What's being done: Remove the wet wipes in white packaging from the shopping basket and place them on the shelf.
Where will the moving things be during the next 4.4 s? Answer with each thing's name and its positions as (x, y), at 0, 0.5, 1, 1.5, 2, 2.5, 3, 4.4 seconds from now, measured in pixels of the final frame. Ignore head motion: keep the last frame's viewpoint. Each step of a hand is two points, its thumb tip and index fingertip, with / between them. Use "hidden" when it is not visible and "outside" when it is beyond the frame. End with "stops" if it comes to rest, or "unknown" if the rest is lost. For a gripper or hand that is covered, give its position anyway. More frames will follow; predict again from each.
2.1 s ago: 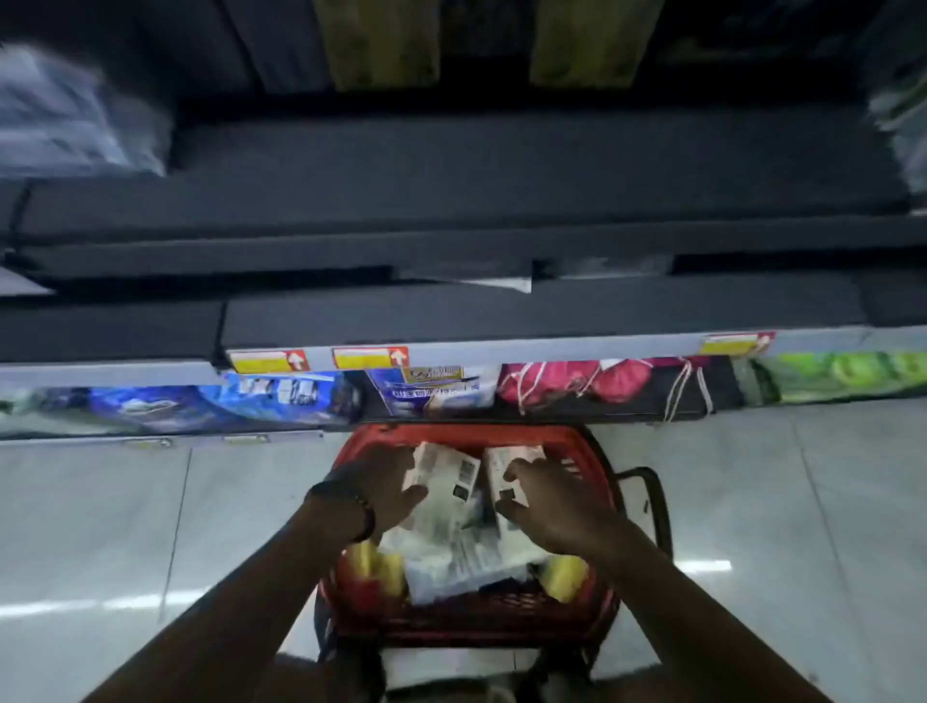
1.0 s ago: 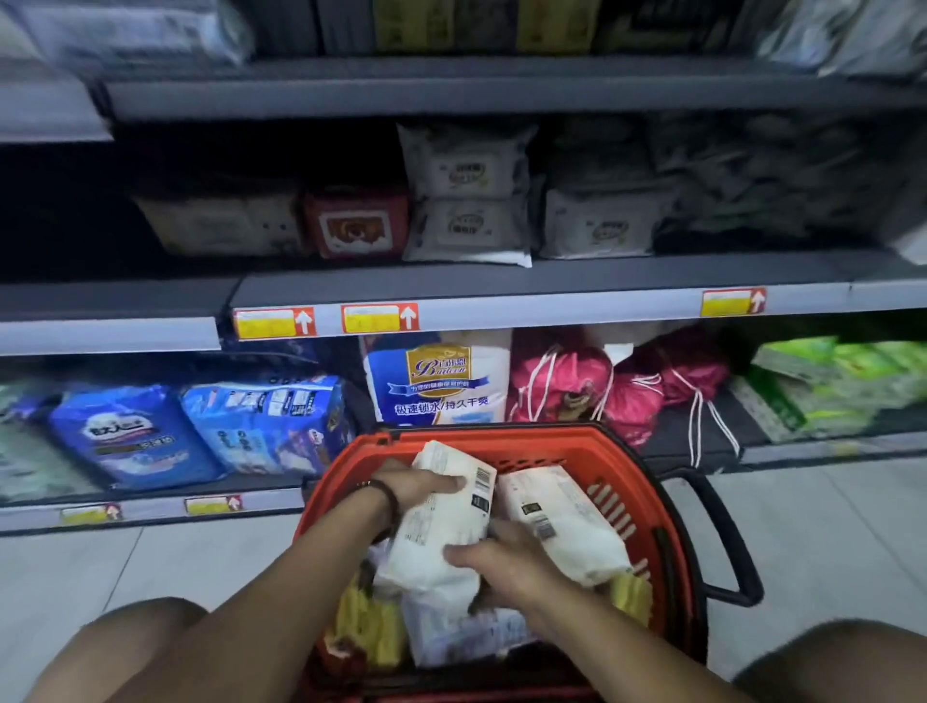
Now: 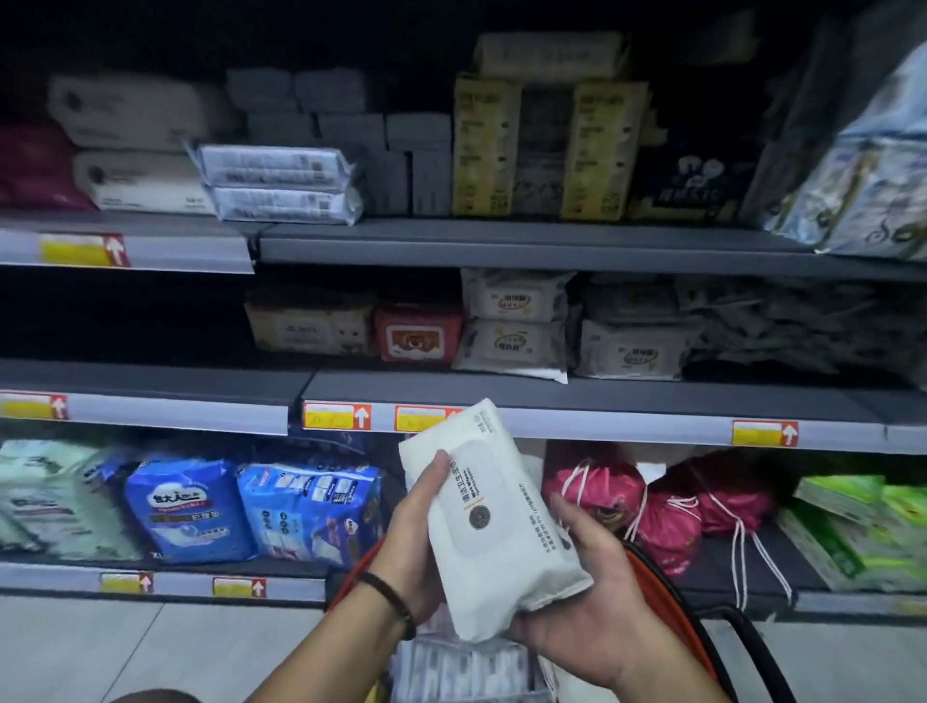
white wet wipes pack: (490, 519) (411, 440) (147, 194) (68, 180) (102, 193) stops
white wet wipes pack: (592, 648) (592, 648) (592, 648) (592, 648) (592, 648) (592, 648) (572, 639) (502, 484)
left hand: (458, 464)/(495, 478) (360, 415)/(378, 407) (99, 222)/(17, 176) (135, 256)/(30, 180) (151, 274)/(94, 213) (456, 588)/(450, 578) (509, 645)/(501, 619) (416, 443)/(456, 453)
right hand: (543, 492)/(480, 507) (411, 514)/(458, 441) (149, 291)/(217, 184) (23, 183)/(164, 166) (108, 270)/(160, 229) (517, 565)/(524, 557) (532, 692)/(598, 616) (562, 508)/(552, 504)

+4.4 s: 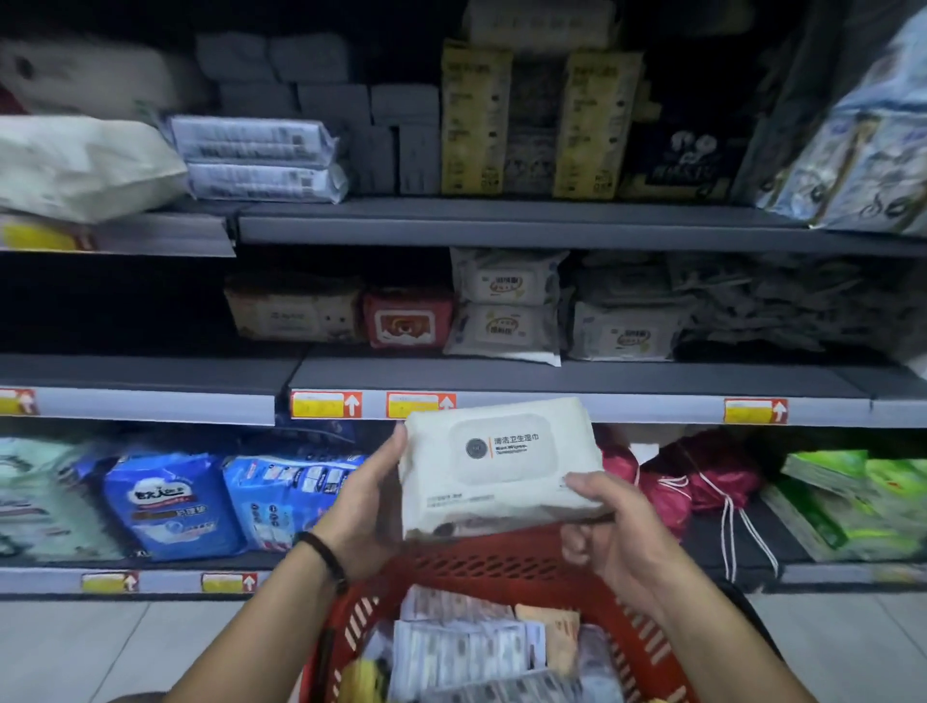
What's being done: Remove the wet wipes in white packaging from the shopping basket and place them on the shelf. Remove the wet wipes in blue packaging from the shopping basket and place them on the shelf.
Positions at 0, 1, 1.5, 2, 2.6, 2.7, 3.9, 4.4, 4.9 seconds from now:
white wet wipes pack: (500, 467) (431, 469) (191, 257) outside (8, 81) (27, 74) stops
light blue wet wipes pack: (500, 690) hidden hidden hidden hidden hidden outside outside outside
light blue wet wipes pack: (466, 651) (466, 651) hidden hidden hidden hidden (496, 650) (492, 643) (498, 647)
left hand: (411, 427)/(451, 438) (382, 424)/(361, 415) (122, 307)/(38, 267) outside outside outside (469, 689)/(476, 619) (470, 665)/(457, 612) (478, 659)/(473, 637)
right hand: (563, 489)/(550, 485) (495, 493)/(511, 455) (258, 340)/(282, 186) (11, 31)/outside (82, 55)/(107, 15) (102, 97)/(113, 68) outside/(517, 653) outside/(519, 654) (528, 687)/(534, 670)

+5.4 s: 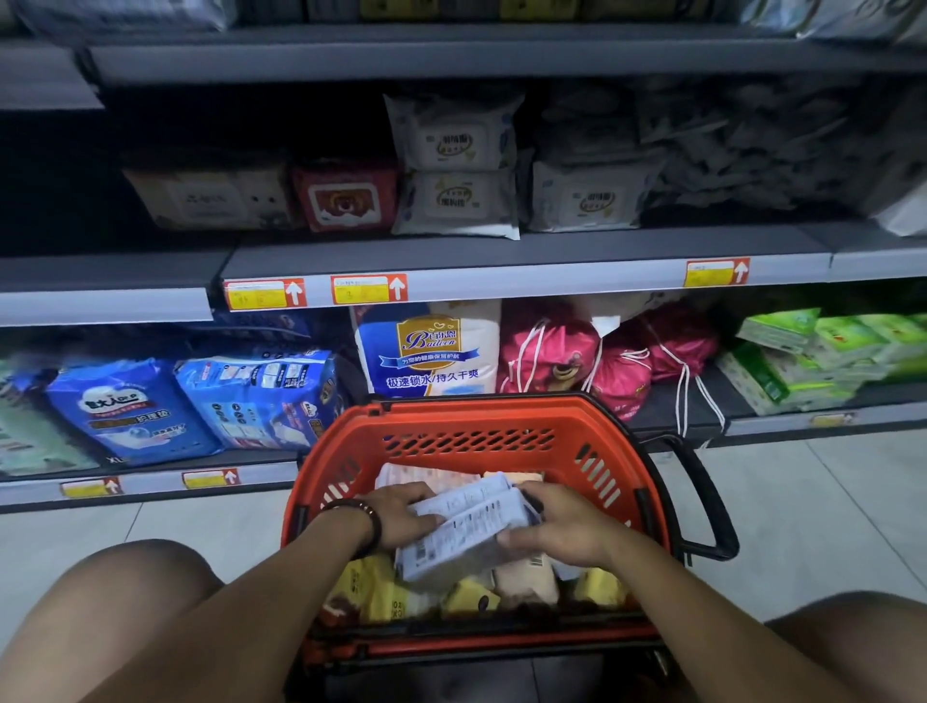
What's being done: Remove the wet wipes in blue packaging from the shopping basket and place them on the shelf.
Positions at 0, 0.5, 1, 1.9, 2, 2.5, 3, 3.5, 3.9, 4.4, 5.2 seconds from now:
light blue wet wipes pack: (466, 539) (524, 523) (569, 509) (475, 327) (482, 306) (420, 227) outside outside outside outside outside
light blue wet wipes pack: (456, 500) (455, 539) (474, 486) (407, 346) (407, 334) (358, 288) outside outside outside outside outside
left hand: (442, 515)/(439, 512) (467, 549)/(461, 532) (501, 468)/(488, 467) (415, 308)/(419, 321) (402, 295)/(408, 295) (383, 301)/(316, 225) outside outside outside outside (419, 508)/(413, 472)
right hand: (498, 542)/(499, 507) (535, 469)/(537, 464) (587, 427)/(569, 437) (466, 417)/(512, 348) (471, 396)/(523, 340) (439, 292)/(529, 192) outside outside outside outside (541, 540)/(547, 517)

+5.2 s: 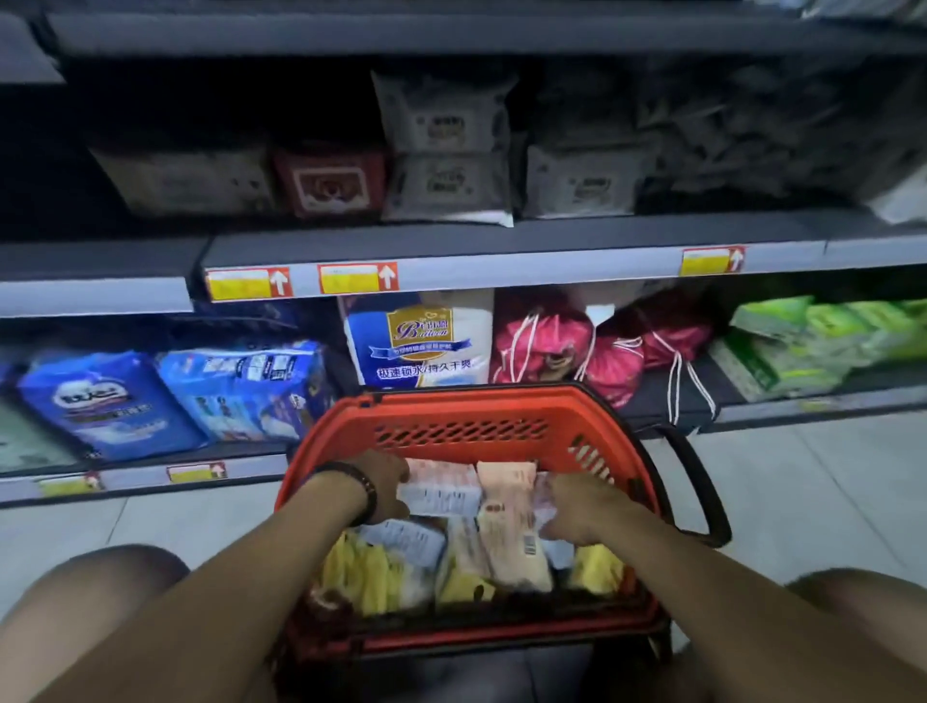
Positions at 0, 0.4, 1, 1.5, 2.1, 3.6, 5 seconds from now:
light blue wet wipes pack: (437, 488) (442, 482) (444, 461) (420, 403) (430, 361) (421, 323) outside
light blue wet wipes pack: (552, 522) (551, 515) (565, 465) (559, 379) (515, 332) (471, 280) outside
left hand: (413, 502)/(406, 465) (425, 511)/(406, 441) (435, 434)/(430, 434) (394, 408)/(388, 402) (447, 412)/(430, 369) (390, 268)/(410, 268) outside
right hand: (536, 533)/(541, 508) (534, 538)/(534, 486) (569, 424)/(556, 431) (625, 346)/(601, 350) (586, 304)/(540, 324) (492, 327)/(537, 261) outside

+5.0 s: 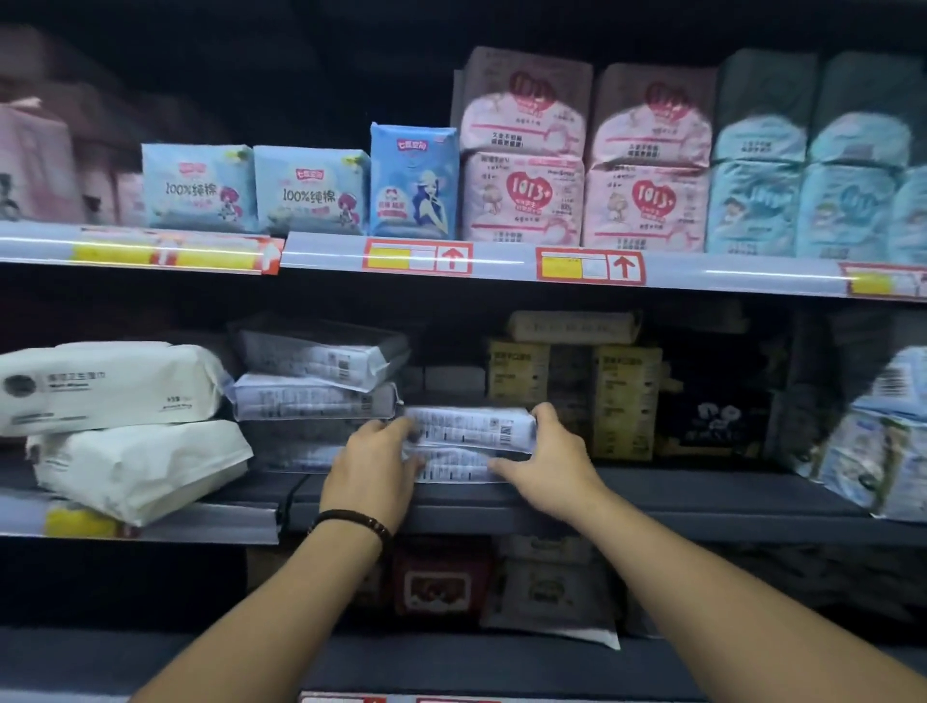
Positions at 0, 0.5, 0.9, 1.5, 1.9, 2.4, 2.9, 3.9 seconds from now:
light blue wet wipes pack: outside outside outside outside outside outside outside (549, 686)
left hand: (421, 450)/(416, 429) outside outside outside outside outside outside outside/(452, 631)
right hand: (484, 457)/(522, 422) outside/(594, 697) outside outside outside outside outside outside/(633, 655)

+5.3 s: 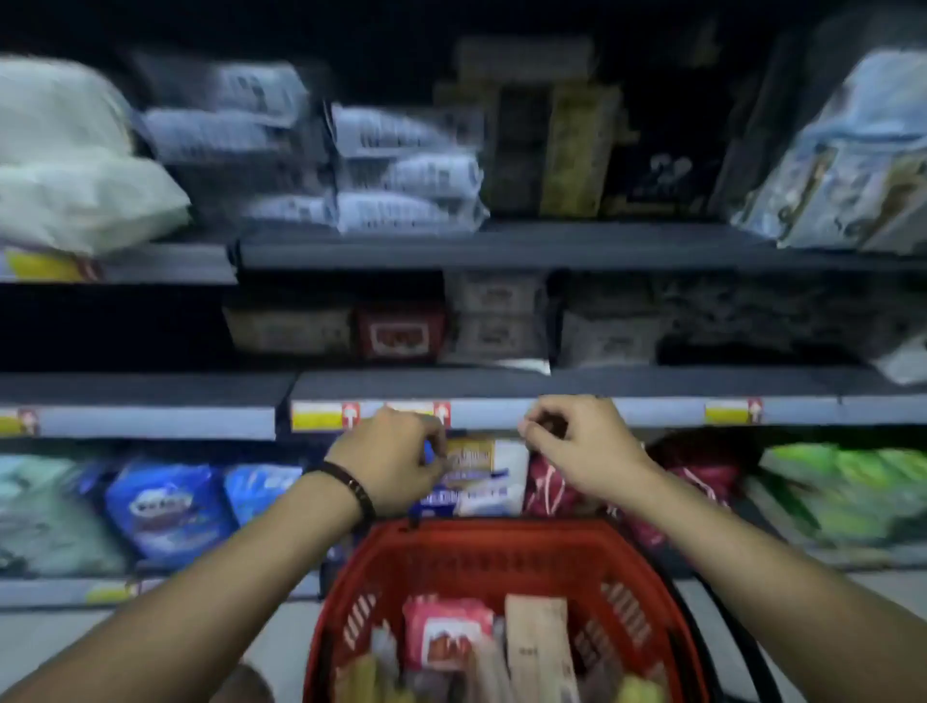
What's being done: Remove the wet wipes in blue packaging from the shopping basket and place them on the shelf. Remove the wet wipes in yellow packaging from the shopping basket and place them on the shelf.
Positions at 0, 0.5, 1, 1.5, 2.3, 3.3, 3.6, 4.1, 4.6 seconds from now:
yellow wet wipes pack: outside outside outside (437, 687) (431, 579) (489, 542) (513, 538) (535, 538) (502, 506)
yellow wet wipes pack: (488, 673) (488, 673) outside (541, 684) (579, 581) (519, 499) (548, 500) (545, 507) (575, 521)
left hand: (449, 457)/(438, 455) (426, 701)/(414, 661) outside (436, 690)/(421, 651) (423, 552)/(401, 557) (447, 482)/(464, 500) (474, 487)/(495, 493) (505, 503)/(525, 511) (527, 487)/(502, 466)
right hand: (522, 426)/(531, 443) (530, 683)/(538, 662) outside/(507, 682) (518, 685)/(541, 666) (578, 539)/(590, 529) (563, 474)/(529, 499) (541, 483)/(541, 488) (566, 449)/(534, 467) (494, 531)/(533, 439)

